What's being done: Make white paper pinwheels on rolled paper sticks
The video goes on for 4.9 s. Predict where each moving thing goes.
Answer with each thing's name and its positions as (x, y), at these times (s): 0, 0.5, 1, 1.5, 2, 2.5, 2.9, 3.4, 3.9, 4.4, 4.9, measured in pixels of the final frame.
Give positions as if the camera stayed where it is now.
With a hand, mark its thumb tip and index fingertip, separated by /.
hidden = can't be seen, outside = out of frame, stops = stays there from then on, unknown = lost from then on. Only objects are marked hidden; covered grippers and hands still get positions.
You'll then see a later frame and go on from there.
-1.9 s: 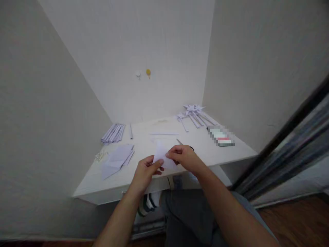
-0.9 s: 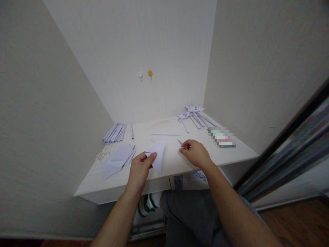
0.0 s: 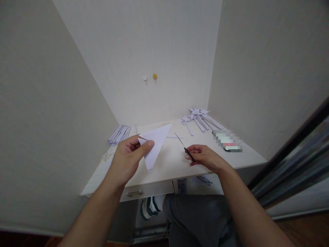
black-handled scissors: (186, 149) (186, 167) (186, 170) (185, 168) (184, 169) (185, 169) (186, 169) (185, 169) (187, 175) stops
left hand: (157, 143)/(153, 149) (149, 143)/(147, 142) (151, 144)/(149, 142) (155, 146)/(152, 140) (155, 145)/(153, 151) (156, 145)/(153, 152) (156, 145)/(155, 155) (157, 144)/(155, 154) (158, 149)/(153, 160) (161, 155)/(157, 162) (159, 155)/(154, 164)
right hand: (183, 158)/(186, 155) (181, 187)/(191, 177) (182, 187)/(192, 181) (179, 185)/(195, 179) (178, 186)/(192, 180) (180, 186)/(193, 180) (182, 186)/(192, 180) (181, 185)/(193, 179) (181, 199)/(194, 184) (186, 207)/(198, 188) (185, 202)/(199, 185)

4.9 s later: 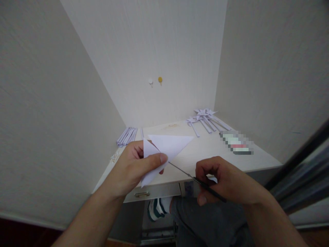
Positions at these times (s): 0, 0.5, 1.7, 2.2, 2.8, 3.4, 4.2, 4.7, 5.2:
white pinwheel paper sheet: (162, 151) (156, 148) (156, 154) (158, 160) (160, 160) (130, 158) (101, 158) (109, 158) (113, 160)
black-handled scissors: (195, 179) (197, 159) hidden (199, 158) stops
left hand: (168, 157)/(163, 166) (163, 150)/(159, 151) (158, 163)/(158, 156) (155, 156)/(156, 153) (158, 158)/(158, 156) (127, 158)/(129, 163) (101, 158)/(104, 160) (108, 158)/(109, 161) (111, 160)/(111, 163)
right hand: (194, 205)/(208, 188) (197, 163)/(202, 163) (162, 153)/(162, 149) (161, 151)/(162, 149) (162, 151)/(165, 151) (148, 147)/(150, 147) unknown

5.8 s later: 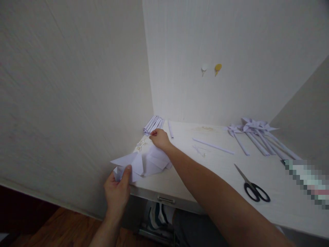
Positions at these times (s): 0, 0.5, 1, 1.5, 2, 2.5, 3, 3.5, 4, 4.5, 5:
white pinwheel paper sheet: (130, 166) (171, 168) (253, 193) (275, 207) (306, 238) (294, 232) (288, 224) (279, 213) (282, 220) (267, 213) (265, 211)
small white fastener pin: (151, 134) (196, 147) (290, 171) (279, 180) (294, 189) (293, 186) (283, 185) (279, 183) (278, 185) (266, 185) (259, 182)
left hand: (130, 166)/(128, 170) (173, 168)/(168, 169) (254, 183)/(228, 178) (273, 184)/(256, 173) (311, 200)/(278, 191) (288, 189)/(276, 188) (289, 192)/(272, 185) (280, 186)/(263, 185) (282, 187)/(265, 188) (259, 185)/(266, 189) (254, 184)/(265, 190)
right hand: (150, 138)/(150, 137) (200, 148)/(194, 147) (286, 174)/(274, 174) (279, 182)/(271, 185) (297, 190)/(297, 190) (299, 188)/(298, 190) (287, 187)/(289, 189) (284, 187)/(285, 191) (285, 191)/(284, 190) (269, 187)/(269, 193) (265, 185)/(258, 185)

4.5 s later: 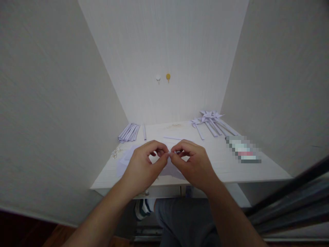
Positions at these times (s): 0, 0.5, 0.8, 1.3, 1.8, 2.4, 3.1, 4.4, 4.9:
white pinwheel paper sheet: (169, 168) (171, 168) (171, 169) (163, 170) (162, 182) (160, 194) (152, 206) (152, 208) (159, 208)
small white fastener pin: (170, 153) (171, 153) (170, 153) (170, 154) (170, 155) (166, 159) (164, 166) (165, 165) (167, 164)
left hand: (166, 154)/(169, 155) (165, 154)/(170, 156) (165, 154)/(168, 157) (163, 151)/(163, 152) (164, 154)/(163, 156) (166, 158)/(160, 155) (157, 164)/(155, 162) (158, 164)/(160, 160) (163, 168)/(163, 162)
right hand: (173, 154)/(171, 157) (174, 154)/(171, 155) (172, 153)/(170, 154) (173, 166)/(162, 167) (171, 157)/(170, 158) (168, 161)/(168, 162) (166, 169)/(164, 171) (168, 166)/(168, 168) (169, 164)/(168, 165)

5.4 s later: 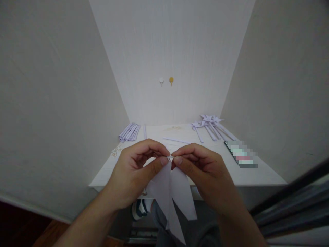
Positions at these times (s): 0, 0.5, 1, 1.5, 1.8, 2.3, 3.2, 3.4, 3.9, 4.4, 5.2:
white pinwheel paper sheet: (172, 193) (177, 186) (172, 187) (169, 186) (170, 177) (167, 186) (166, 186) (166, 185) (166, 175) (168, 180) (173, 189)
small white fastener pin: (171, 158) (174, 156) (170, 156) (174, 153) (175, 158) (172, 155) (170, 155) (169, 154) (171, 153) (170, 151) (173, 160)
left hand: (169, 158)/(168, 156) (173, 159)/(171, 156) (170, 157)/(168, 153) (168, 157)/(166, 155) (167, 156)/(165, 155) (166, 154)/(165, 155) (168, 154)/(165, 157) (168, 153)/(165, 157) (172, 152)/(169, 155) (168, 151)/(166, 153) (172, 160)/(171, 164)
right hand: (172, 159)/(171, 160) (176, 157)/(175, 158) (173, 156)/(171, 158) (176, 152)/(174, 152) (181, 164)/(175, 162) (176, 155)/(172, 156) (173, 157)/(171, 157) (172, 157)/(169, 157) (173, 154)/(170, 157) (178, 154)/(170, 154) (175, 160)/(174, 164)

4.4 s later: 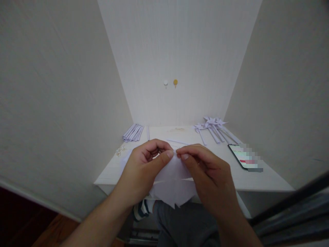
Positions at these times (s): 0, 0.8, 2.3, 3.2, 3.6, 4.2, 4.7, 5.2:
white pinwheel paper sheet: (174, 180) (179, 189) (173, 188) (170, 195) (170, 195) (166, 198) (166, 190) (166, 186)
small white fastener pin: (176, 152) (178, 161) (175, 158) (174, 164) (176, 161) (174, 162) (173, 161) (173, 158)
left hand: (175, 152)/(172, 154) (178, 161)/(176, 165) (174, 157)/(171, 159) (173, 158)/(169, 160) (174, 159)/(169, 161) (173, 161)/(169, 159) (171, 162)/(169, 161) (170, 161)/(172, 159)
right hand: (184, 155)/(176, 155) (181, 161)/(180, 165) (177, 161)/(174, 160) (174, 166)/(174, 164) (177, 162)/(179, 160) (177, 162)/(176, 164) (177, 161)/(177, 161) (176, 160)/(177, 160)

